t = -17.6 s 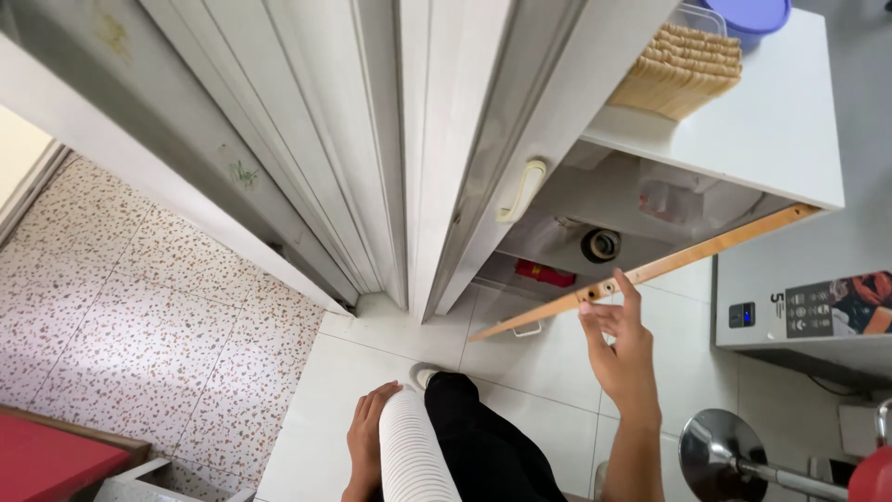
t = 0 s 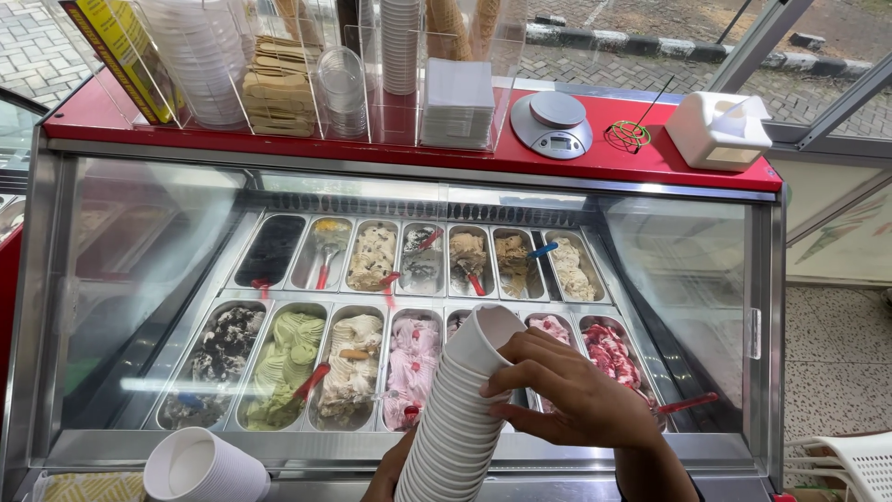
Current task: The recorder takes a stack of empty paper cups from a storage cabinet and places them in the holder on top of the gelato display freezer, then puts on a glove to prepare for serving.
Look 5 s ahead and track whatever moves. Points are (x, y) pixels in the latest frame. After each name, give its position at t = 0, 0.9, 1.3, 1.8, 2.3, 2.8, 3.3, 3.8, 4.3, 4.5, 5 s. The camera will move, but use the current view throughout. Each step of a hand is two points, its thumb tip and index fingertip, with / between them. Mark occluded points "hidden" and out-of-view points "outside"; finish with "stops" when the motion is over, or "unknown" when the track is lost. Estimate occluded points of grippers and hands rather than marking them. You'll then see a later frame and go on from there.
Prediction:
stack of white paper cups: (457, 411) (468, 424) (473, 416) (466, 424) (469, 424) (464, 426) (468, 421) (463, 422) (405, 462) (388, 448) (400, 443)
short stack of white paper cups: hidden hidden hidden hidden hidden hidden hidden hidden (541, 383) (490, 446) (465, 495)
right hand: (494, 417)/(490, 389) (511, 446)/(503, 424) (525, 431)/(507, 420) (510, 447)/(500, 430) (512, 455)/(496, 430) (508, 458)/(487, 450) (518, 446)/(505, 430) (505, 461)/(492, 444) (544, 430)/(540, 414) (486, 481)/(470, 468) outside/(439, 477)

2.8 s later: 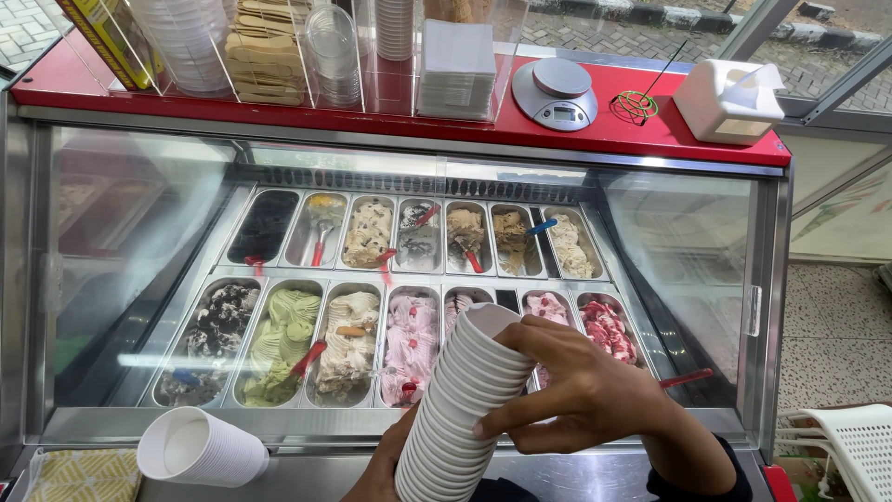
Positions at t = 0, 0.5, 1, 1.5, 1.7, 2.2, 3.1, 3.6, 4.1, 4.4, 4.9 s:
stack of white paper cups: (460, 407) (464, 403) (459, 403) (400, 443) (384, 428) (395, 423) (377, 438) stops
short stack of white paper cups: hidden hidden hidden (539, 365) (485, 426) (460, 474) (452, 476) stops
left hand: (442, 482)/(440, 386) (441, 480)/(436, 387) (441, 499)/(427, 388) (408, 483)/(411, 399) (391, 453)/(395, 392) (392, 447)/(398, 377) (366, 461)/(391, 378) (369, 459)/(379, 383) (374, 462)/(385, 380) (380, 466)/(388, 380) (378, 470)/(380, 388)
right hand: (505, 439)/(484, 433) (515, 428)/(502, 412) (503, 442)/(489, 426) (540, 411)/(537, 395) (481, 460)/(465, 447) (471, 495)/(434, 456) outside/(438, 464) (428, 482)/(425, 440) (436, 477)/(434, 433) (429, 475)/(426, 433) (430, 469)/(429, 430)

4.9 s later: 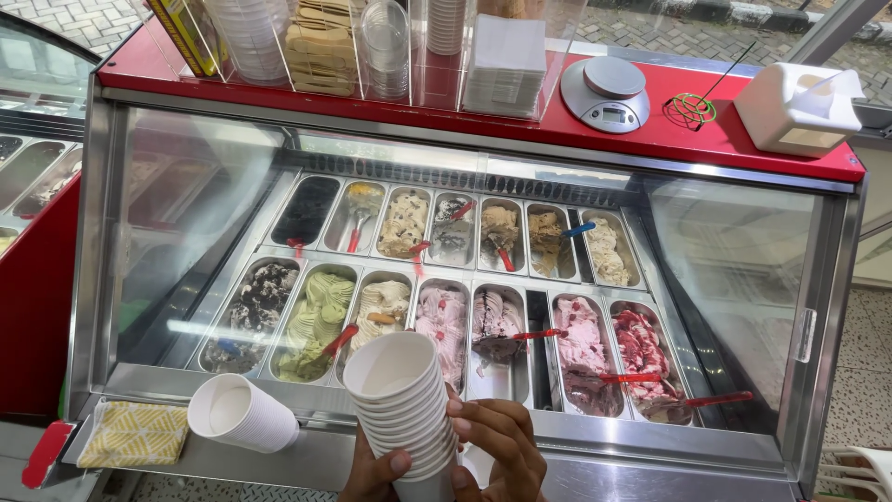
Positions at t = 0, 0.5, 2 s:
stack of white paper cups: (406, 416) (408, 412) (439, 420)
left hand: (402, 451)/(409, 372) (409, 455)/(407, 376) (438, 451)/(431, 360)
right hand: (454, 458)/(455, 419) (450, 449)/(454, 409) (441, 475)/(491, 393)

